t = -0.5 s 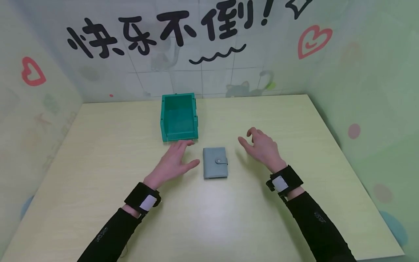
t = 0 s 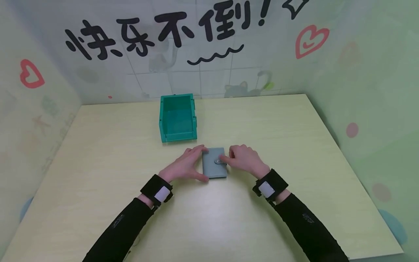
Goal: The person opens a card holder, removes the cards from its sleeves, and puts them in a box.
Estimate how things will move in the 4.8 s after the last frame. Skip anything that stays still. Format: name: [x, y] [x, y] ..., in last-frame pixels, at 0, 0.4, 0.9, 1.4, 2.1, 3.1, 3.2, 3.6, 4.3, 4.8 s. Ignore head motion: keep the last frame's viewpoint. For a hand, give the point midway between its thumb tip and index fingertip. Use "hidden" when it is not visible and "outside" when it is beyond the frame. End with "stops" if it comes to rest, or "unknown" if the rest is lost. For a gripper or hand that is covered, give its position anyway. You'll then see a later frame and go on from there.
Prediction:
gray-blue card holder: [215, 163] [215, 162] [224, 160] [228, 161] stops
left hand: [206, 164] [209, 162] [217, 157] [220, 156] [219, 151] [219, 150] [218, 150] [219, 150] [221, 148] [224, 149]
right hand: [223, 159] [218, 164] [225, 160] [229, 160] [229, 161] [229, 157] [230, 157] [237, 154] [240, 155] [235, 157]

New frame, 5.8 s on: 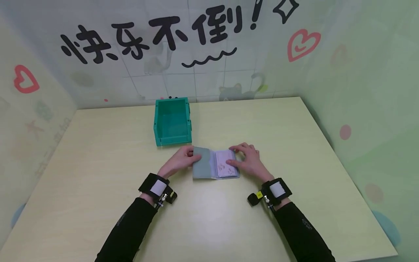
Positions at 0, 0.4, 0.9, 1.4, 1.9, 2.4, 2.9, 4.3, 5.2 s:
pink floral card: [226, 164] [226, 164] [226, 164] [225, 162] [224, 162] [224, 163] [221, 163] [206, 161] [178, 124]
left hand: [199, 154] [195, 153] [208, 156] [211, 154] [211, 155] [211, 157] [210, 155] [198, 153] [170, 118]

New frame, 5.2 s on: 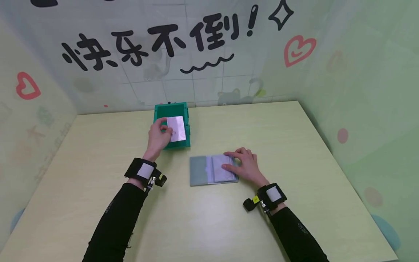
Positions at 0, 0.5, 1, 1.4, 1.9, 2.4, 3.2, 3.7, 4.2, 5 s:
left hand: [168, 123] [168, 121] [173, 127] [175, 132] [179, 139] [179, 138] [200, 165] stops

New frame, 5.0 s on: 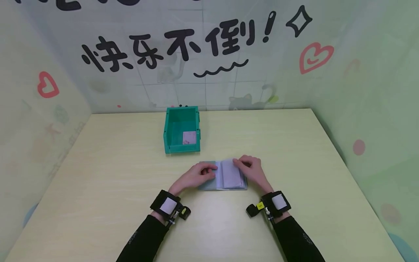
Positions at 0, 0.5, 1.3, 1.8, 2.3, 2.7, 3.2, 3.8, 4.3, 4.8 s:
pink floral card: hidden hidden [231, 175] [231, 175] [231, 175] [228, 175] [228, 175] [226, 175] [226, 175] [216, 175]
left hand: [213, 171] [213, 170] [211, 169] [204, 167] [214, 167] [217, 166] [217, 168] [215, 167] [216, 168] [208, 167]
right hand: [231, 163] [233, 162] [222, 165] stops

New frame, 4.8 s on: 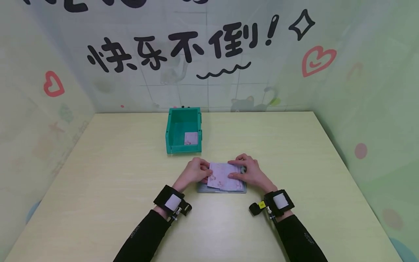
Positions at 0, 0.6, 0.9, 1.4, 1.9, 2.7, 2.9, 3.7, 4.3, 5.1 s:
pink floral card: [217, 176] [192, 147] [189, 139] [189, 135] [190, 134] [191, 137] stops
left hand: [209, 168] [185, 142] [181, 132] [181, 129] [183, 128] [190, 143] [191, 143] [210, 163] [211, 172] [207, 165]

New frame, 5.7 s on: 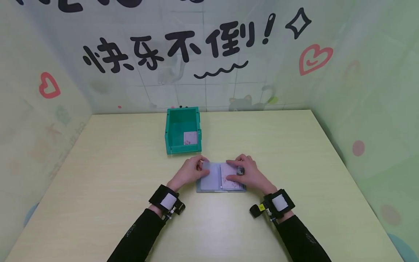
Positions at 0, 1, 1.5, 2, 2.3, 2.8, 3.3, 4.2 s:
pink floral card: [230, 176] [230, 176] [226, 176] [226, 176] [224, 175] [223, 176] [223, 176] [217, 176]

